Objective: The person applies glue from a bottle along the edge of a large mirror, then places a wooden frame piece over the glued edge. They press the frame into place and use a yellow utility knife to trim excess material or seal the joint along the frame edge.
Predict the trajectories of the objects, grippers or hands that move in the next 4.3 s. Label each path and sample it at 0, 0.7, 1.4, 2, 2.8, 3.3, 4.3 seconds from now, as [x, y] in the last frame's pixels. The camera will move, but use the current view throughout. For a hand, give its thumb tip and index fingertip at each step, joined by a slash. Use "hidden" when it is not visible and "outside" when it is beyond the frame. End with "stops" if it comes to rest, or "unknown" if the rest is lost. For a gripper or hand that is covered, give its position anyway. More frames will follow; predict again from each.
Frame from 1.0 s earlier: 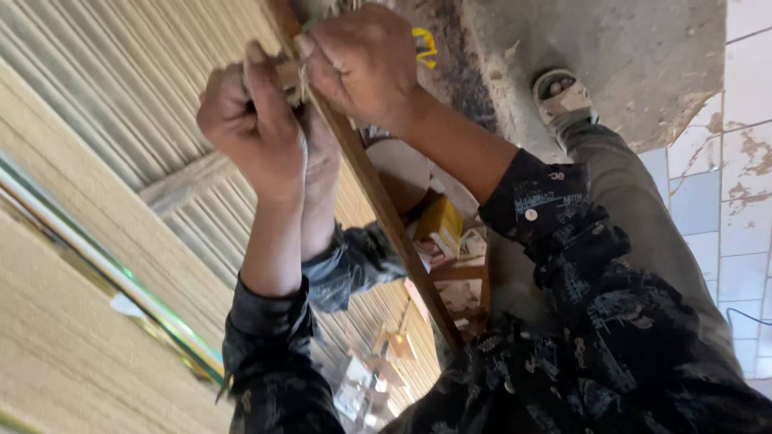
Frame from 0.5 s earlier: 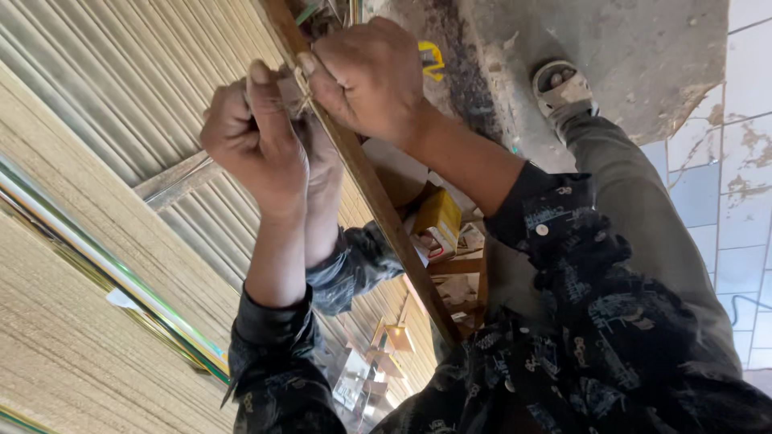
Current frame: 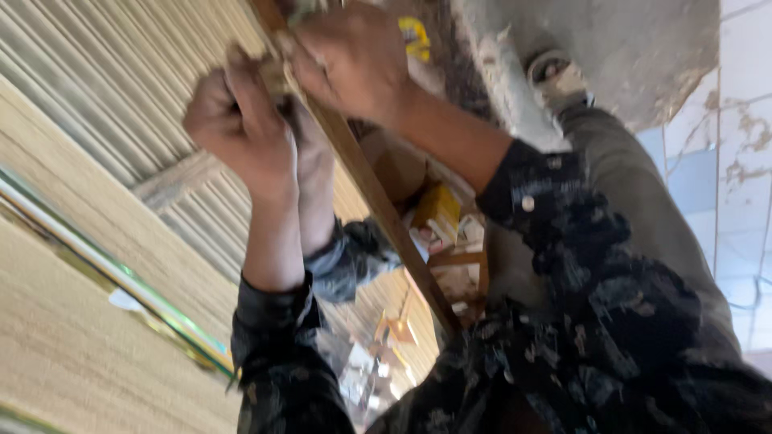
small hand plane (spokeshave): [279, 76] [305, 120] [304, 117] [263, 53] [332, 150] [363, 192] [359, 223]
left hand: [251, 75]/[284, 111] [281, 117]/[305, 146] [267, 94]/[289, 140] [232, 47]/[255, 97] [296, 132]/[309, 164] [343, 174]/[350, 200] [344, 219]/[357, 238]
right hand: [301, 62]/[326, 71] [318, 101]/[344, 110] [301, 81]/[328, 88] [282, 34]/[314, 50] [334, 114]/[349, 120] [364, 159]/[378, 157] [374, 198]/[390, 193]

